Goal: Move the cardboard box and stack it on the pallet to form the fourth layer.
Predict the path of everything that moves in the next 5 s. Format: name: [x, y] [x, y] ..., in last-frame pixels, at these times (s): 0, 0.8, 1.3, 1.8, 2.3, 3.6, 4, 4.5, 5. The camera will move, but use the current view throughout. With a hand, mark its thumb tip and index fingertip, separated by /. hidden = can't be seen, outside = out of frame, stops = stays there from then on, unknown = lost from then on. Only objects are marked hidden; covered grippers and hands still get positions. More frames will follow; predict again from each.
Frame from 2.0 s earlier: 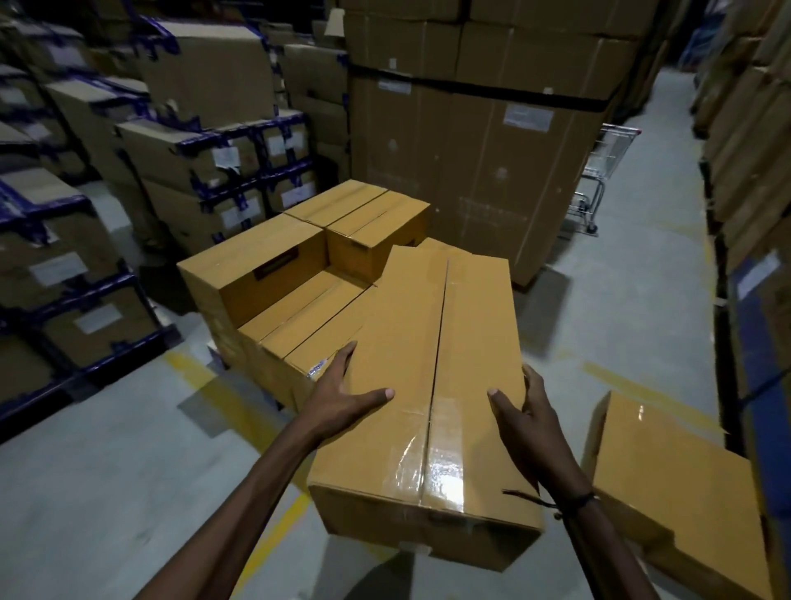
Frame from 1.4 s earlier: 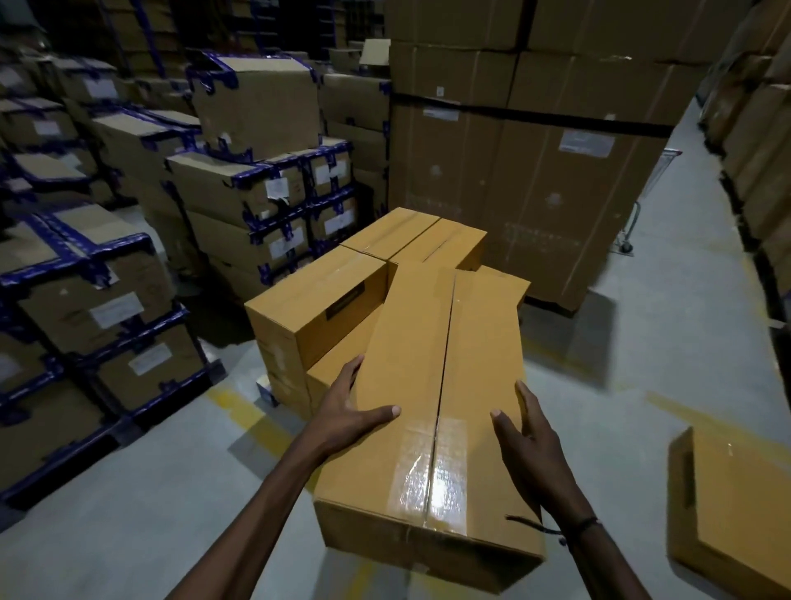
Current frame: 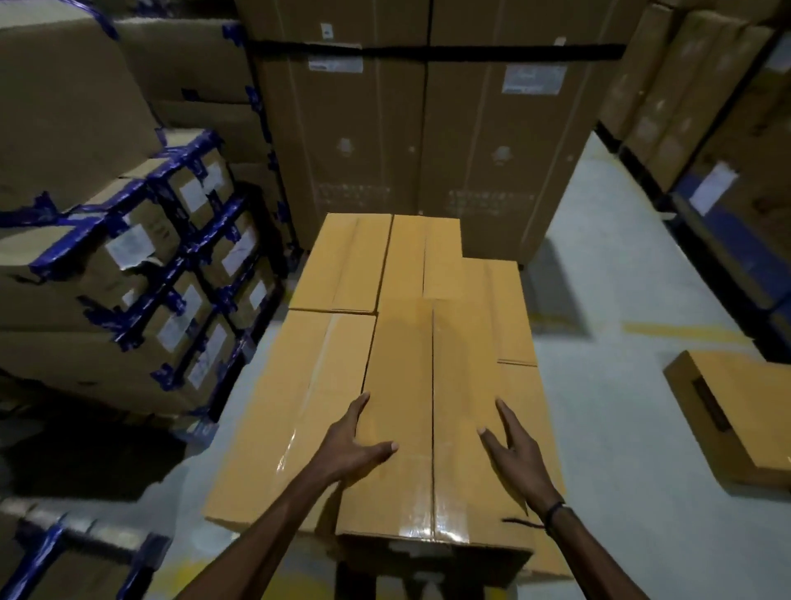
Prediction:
taped brown cardboard box: [434, 418] [415, 411] [413, 413] [412, 416] [413, 412] [412, 412] [411, 412] [410, 412] [416, 407]
left hand: [400, 446]/[368, 393] [370, 459]/[358, 401] [371, 465]/[357, 408] [370, 473]/[362, 416] [371, 477]/[365, 422] [325, 542]/[361, 461] [326, 541]/[359, 459] [330, 540]/[360, 459] [380, 492]/[379, 442]
right hand: [482, 430]/[499, 398] [450, 436]/[474, 404] [446, 446]/[467, 414] [445, 450]/[465, 417] [441, 456]/[462, 420] [422, 532]/[464, 461] [421, 531]/[462, 461] [426, 546]/[461, 460] [462, 516]/[490, 493]

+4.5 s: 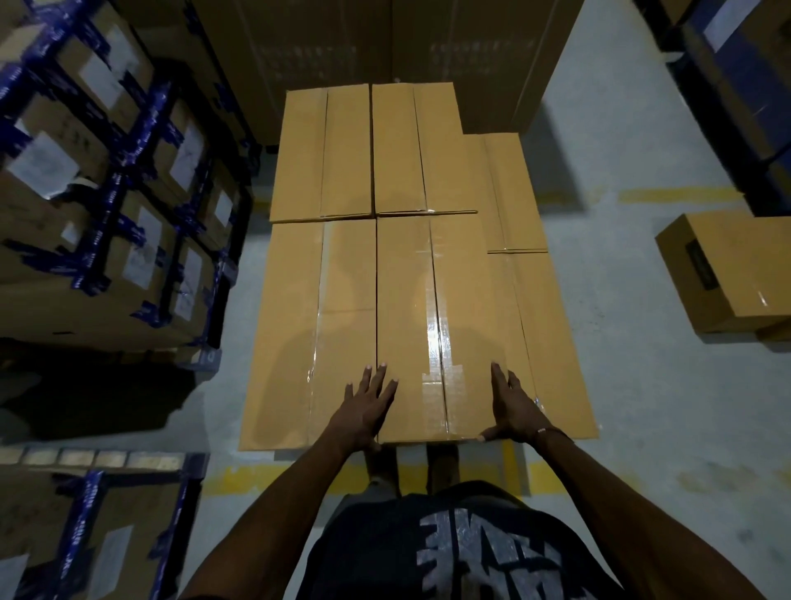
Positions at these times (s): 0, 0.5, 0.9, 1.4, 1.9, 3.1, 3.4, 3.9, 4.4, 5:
taped brown cardboard box: [435, 322] [328, 384] stops
left hand: [377, 452]/[392, 376] [423, 407]/[411, 358] [530, 382]/[521, 352] [777, 374]/[749, 355] outside outside outside [741, 254]/[725, 252] [737, 262]/[713, 255] [738, 262]/[713, 250]
right hand: [475, 446]/[495, 361] [508, 416]/[530, 389] [635, 450]/[644, 440] outside outside outside outside [786, 262]/[789, 259] [766, 271]/[771, 264] [761, 267]/[765, 258]

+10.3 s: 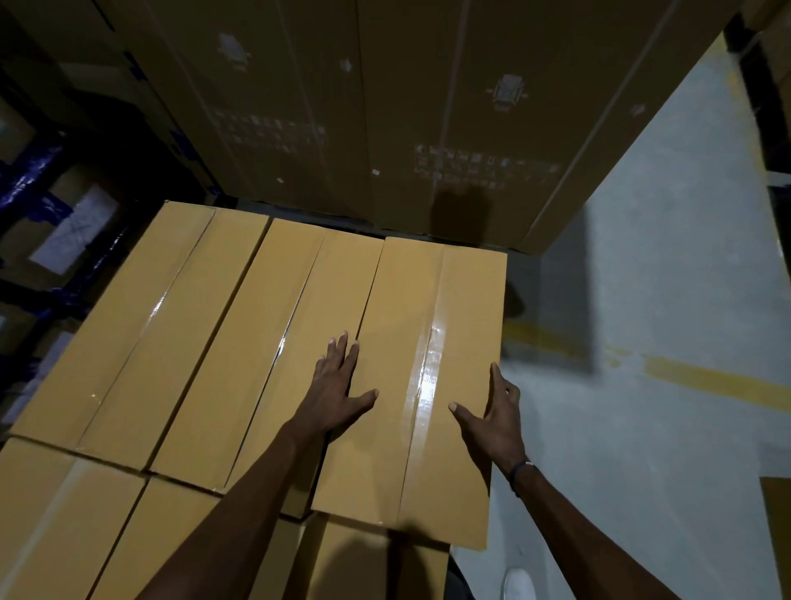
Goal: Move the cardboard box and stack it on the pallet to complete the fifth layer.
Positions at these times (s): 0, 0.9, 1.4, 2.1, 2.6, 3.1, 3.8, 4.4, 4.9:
taped brown cardboard box: [421, 377] [422, 367] [419, 368] [420, 373] [417, 375] [407, 344] stops
left hand: [376, 390]/[354, 339] [354, 499]/[341, 431] [321, 546]/[334, 450] [309, 529]/[330, 461] [307, 527]/[328, 458] [320, 506]/[330, 468] [779, 531]/[783, 529] outside outside
right hand: [453, 407]/[495, 366] [434, 511]/[479, 430] [438, 562]/[477, 451] [435, 577]/[473, 467] [436, 572]/[472, 466] [465, 549]/[473, 473] outside outside outside

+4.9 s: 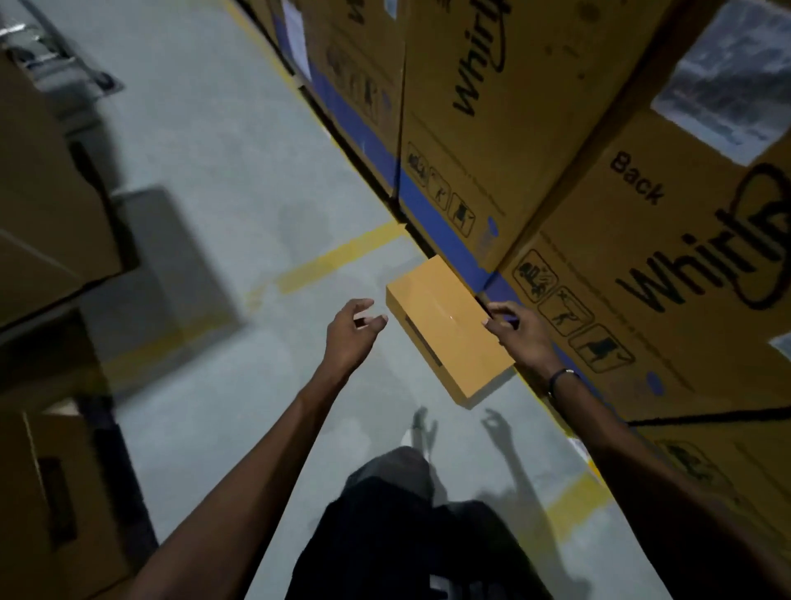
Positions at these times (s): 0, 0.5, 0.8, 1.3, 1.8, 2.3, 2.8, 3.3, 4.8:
taped brown cardboard box: [451, 328] [451, 328] [451, 328] [445, 335] [442, 334] [414, 321] [402, 328] [377, 417] outside
left hand: [382, 314]/[374, 303] [421, 314]/[415, 311] [435, 324]/[425, 321] [444, 326]/[418, 322] [439, 335]/[410, 322] [398, 320]/[365, 301] [371, 357]/[321, 326] outside unknown
right hand: [484, 324]/[489, 308] [491, 301]/[494, 289] [481, 307]/[486, 294] [468, 311]/[471, 296] [459, 311]/[461, 291] [435, 289]/[437, 262] [446, 302]/[443, 264] [452, 517]/[440, 447] unknown

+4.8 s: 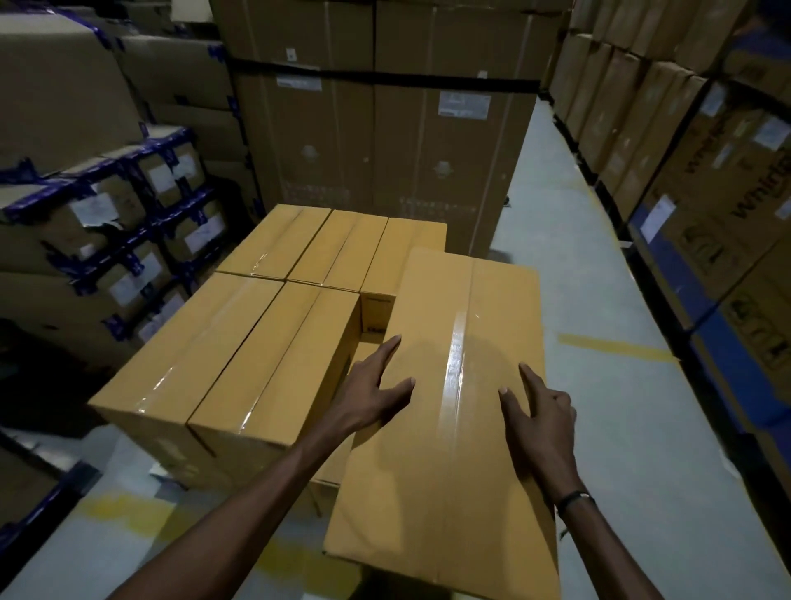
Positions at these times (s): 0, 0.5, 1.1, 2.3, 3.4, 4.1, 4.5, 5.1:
taped brown cardboard box: [455, 408] [375, 361] [372, 358] [377, 370] [375, 362] stops
left hand: [416, 379]/[398, 334] [345, 344]/[341, 308] [343, 352]/[345, 323] [347, 372]/[347, 344] [328, 417]/[337, 385] [296, 452]/[332, 391] [299, 448]/[332, 387] [291, 447]/[331, 388]
right hand: [508, 389]/[526, 363] [418, 351]/[437, 333] [401, 355]/[422, 340] [398, 378]/[417, 359] [380, 427]/[408, 392] [377, 465]/[406, 399] stops

